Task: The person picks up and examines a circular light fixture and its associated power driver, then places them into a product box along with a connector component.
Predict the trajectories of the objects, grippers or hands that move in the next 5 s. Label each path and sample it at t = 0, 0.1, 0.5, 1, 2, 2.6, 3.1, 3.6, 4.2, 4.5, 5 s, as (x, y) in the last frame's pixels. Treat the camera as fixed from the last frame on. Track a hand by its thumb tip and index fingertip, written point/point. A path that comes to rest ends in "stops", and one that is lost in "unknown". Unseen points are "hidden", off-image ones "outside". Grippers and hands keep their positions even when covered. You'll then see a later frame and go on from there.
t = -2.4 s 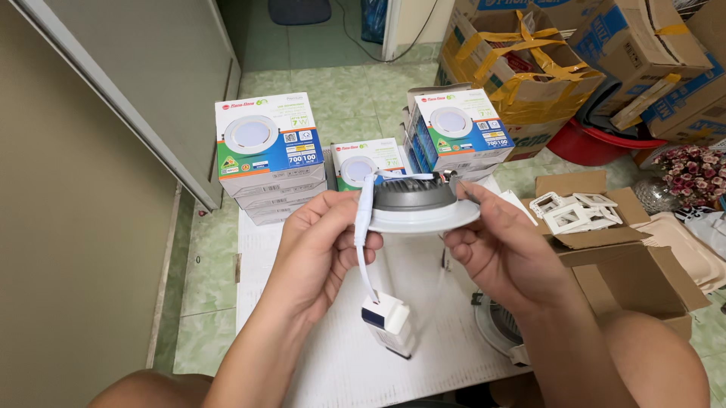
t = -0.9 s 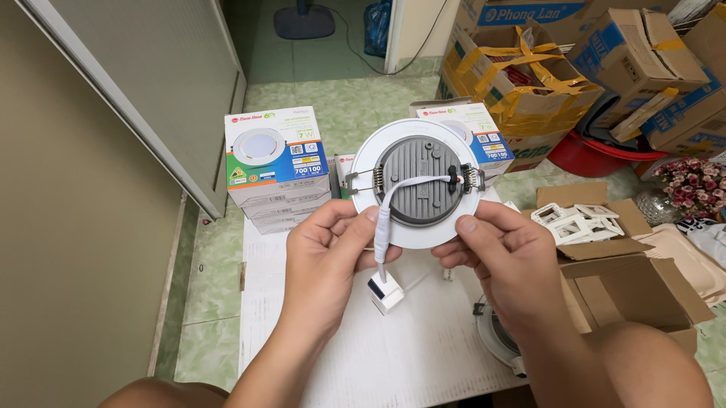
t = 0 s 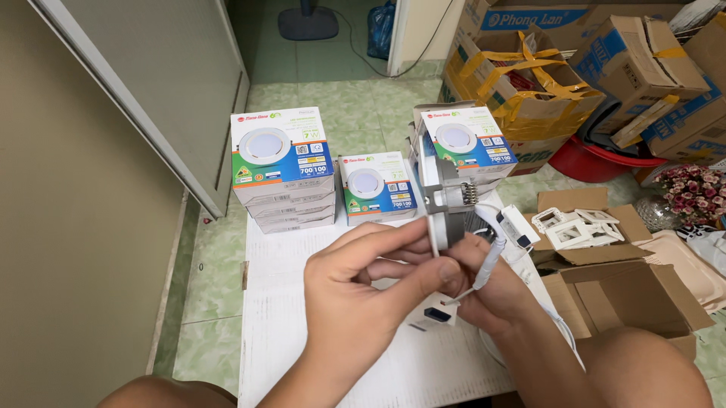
round white downlight with grey finned back: (442, 204) (441, 204) (450, 207) (439, 183) (416, 225) (485, 203) (455, 202) (414, 224) (364, 253) (338, 267) (338, 267)
white power driver with dark blue ends: (438, 313) (435, 319) (440, 317) (441, 303) (388, 335) (379, 313) (430, 343) (401, 267) (385, 252) (391, 259) (396, 281)
left hand: (449, 272)/(428, 224) (458, 278)/(435, 230) (466, 285)/(447, 235) (394, 227)/(382, 219) (381, 269)/(365, 262) (403, 251)/(428, 262) (451, 349)/(462, 301) (404, 240)/(421, 227) (365, 208)/(402, 219) (374, 215)/(407, 226) (372, 240)/(405, 247)
right hand: (428, 250)/(394, 238) (434, 264)/(408, 265) (433, 258)/(411, 247) (472, 226)/(474, 231) (437, 322)/(448, 303) (525, 246)/(543, 245) (476, 234)/(475, 211) (400, 293)/(394, 272) (406, 308)/(395, 284) (410, 344)/(378, 345) (403, 334)/(415, 291)

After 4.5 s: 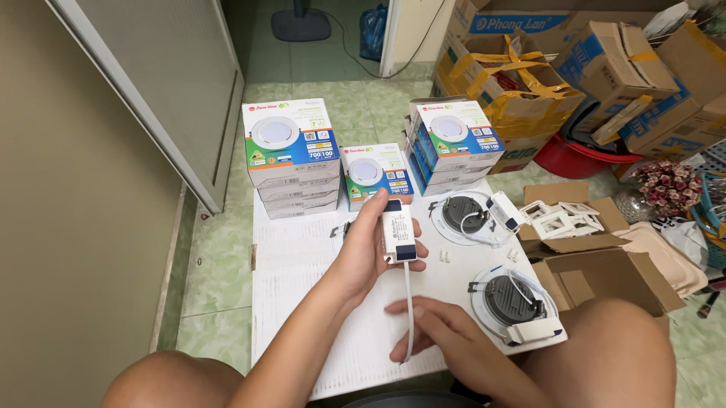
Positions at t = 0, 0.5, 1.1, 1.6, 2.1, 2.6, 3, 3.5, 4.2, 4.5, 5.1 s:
white power driver with dark blue ends: (397, 231) (402, 250) (403, 248) (414, 240) (414, 243) (419, 247) (418, 248) (416, 250) (407, 245) (405, 247) (400, 243)
left hand: (382, 190)/(411, 202) (381, 213)/(409, 222) (381, 211)/(405, 222) (390, 230)/(403, 222) (398, 235)/(402, 223) (405, 234)/(402, 228) (405, 235)/(401, 231) (403, 241)/(400, 235) (409, 241)/(399, 253) (399, 236)/(393, 247) (388, 236)/(394, 239)
right hand: (415, 309)/(384, 313) (410, 296)/(420, 259) (396, 278)/(423, 269) (431, 255)/(417, 272) (436, 251)/(412, 273) (436, 272)/(396, 273) (435, 270)/(398, 273) (436, 265)/(407, 271) (422, 268)/(413, 276) (409, 275)/(417, 269) (407, 278)/(413, 266)

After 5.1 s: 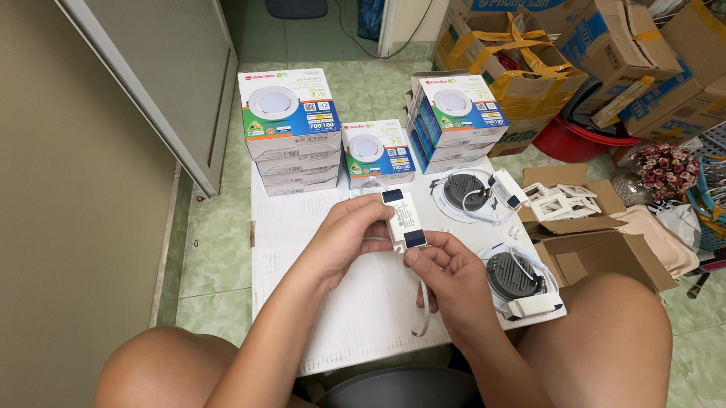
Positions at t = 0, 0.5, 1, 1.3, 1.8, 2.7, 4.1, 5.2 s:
round white downlight with grey finned back: (352, 207) (352, 207) (352, 207) hidden hidden hidden hidden (375, 213)
white power driver with dark blue ends: (403, 219) (398, 220) (395, 218) (377, 208) (365, 210) (384, 204) (382, 190) (385, 238)
left hand: (390, 211)/(397, 214) (406, 208)/(400, 204) (407, 210)/(397, 214) (380, 194)/(389, 199) (356, 200)/(392, 193) (383, 194)/(380, 179) (372, 197)/(366, 187) (393, 227)/(370, 230)
right hand: (409, 253)/(415, 242) (404, 254)/(421, 241) (402, 257)/(415, 241) (404, 293)/(398, 299) (384, 329)/(378, 323) (428, 272)/(432, 244) (398, 233)/(403, 211) (407, 196)/(399, 188)

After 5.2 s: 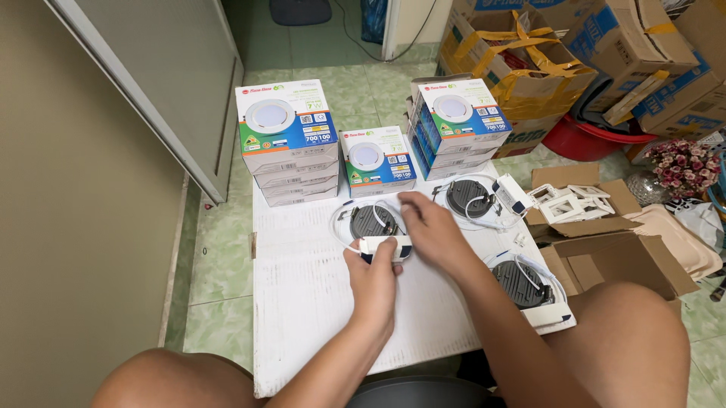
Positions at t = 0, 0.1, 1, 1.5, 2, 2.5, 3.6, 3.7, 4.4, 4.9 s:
round white downlight with grey finned back: (373, 224) (373, 225) (422, 213) (422, 220) (424, 228) (420, 238) (448, 288) (448, 288) (431, 256) (429, 253)
white power driver with dark blue ends: (385, 248) (382, 248) (398, 248) (385, 236) (381, 226) (376, 232) (422, 270) (423, 270) (388, 239) (383, 240)
left hand: (393, 238)/(370, 240) (390, 241)/(363, 241) (398, 235)/(367, 202) (421, 241)/(369, 205) (403, 233)/(370, 187) (413, 236)/(396, 211) (450, 295)/(437, 267) (451, 295)/(438, 268) (428, 253)/(412, 217) (423, 245)/(407, 200)
right hand: (406, 205)/(399, 197) (402, 208)/(391, 198) (448, 238)/(460, 189) (440, 254)/(466, 207) (438, 258)/(464, 203) (441, 264)/(459, 207) (472, 217)/(470, 198) (460, 218)/(457, 198) (480, 249)/(461, 216) (482, 266)/(471, 239)

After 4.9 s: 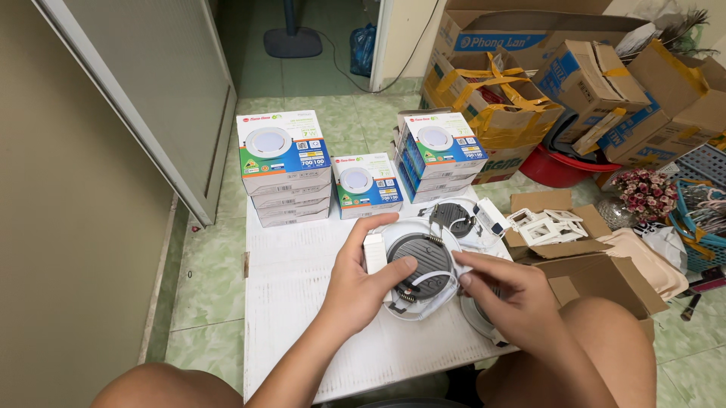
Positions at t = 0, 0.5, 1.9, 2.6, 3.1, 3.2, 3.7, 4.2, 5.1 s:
round white downlight with grey finned back: (417, 267) (420, 270) (419, 271) (454, 284) (507, 319) (502, 328) (506, 342) (497, 318) (414, 285)
white power driver with dark blue ends: (375, 255) (378, 257) (380, 260) (420, 277) (473, 309) (468, 320) (472, 335) (463, 316) (375, 295)
white, blue and green downlight product box: (445, 142) (445, 142) (445, 142) (445, 142) (445, 142) (448, 140) (436, 146) (375, 237) (373, 354)
left hand: (412, 259)/(397, 218) (413, 260)/(402, 223) (414, 261)/(407, 226) (389, 238)/(381, 223) (440, 160)/(406, 154) (443, 137)/(400, 142) (419, 139)/(410, 143) (344, 239)/(350, 180) (382, 286)/(409, 273)
right hand: (466, 280)/(456, 255) (464, 297)/(456, 256) (446, 292)/(445, 251) (476, 305)/(473, 268) (536, 354)/(534, 306) (532, 361)/(532, 316) (530, 374)/(531, 329) (527, 343)/(519, 296) (445, 302)/(433, 257)

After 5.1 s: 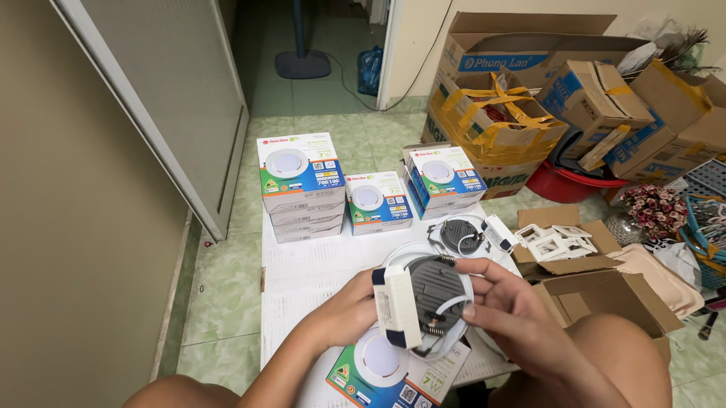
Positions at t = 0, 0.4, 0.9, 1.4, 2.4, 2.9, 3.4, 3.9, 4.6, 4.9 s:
round white downlight with grey finned back: (433, 297) (458, 258) (429, 241) (408, 244) (406, 252) (404, 260) (403, 266) (394, 266) stops
white power driver with dark blue ends: (396, 306) (417, 260) (387, 252) (367, 249) (367, 255) (372, 263) (371, 264) hidden hidden hidden
white, blue and green downlight product box: (395, 365) (399, 345) (402, 302) (400, 296) (398, 294) (399, 292) (400, 290) (399, 288) (393, 280) (394, 278)
left hand: (403, 297)/(428, 285) (391, 265)/(381, 273) (371, 267)/(384, 230) (361, 267)/(377, 228) (376, 280)/(378, 237) (376, 281)/(380, 245) (373, 284)/(379, 249) (376, 289)/(379, 254) (372, 285)/(348, 238) (382, 275)/(357, 225)
right hand: (464, 313)/(451, 270) (487, 283)/(484, 240) (453, 270)/(460, 231) (446, 262)/(435, 231) (439, 272)/(435, 241) (441, 279)/(439, 259) (442, 273)/(430, 244) (445, 268)/(430, 262) (454, 285)/(449, 273) (452, 270)/(446, 257)

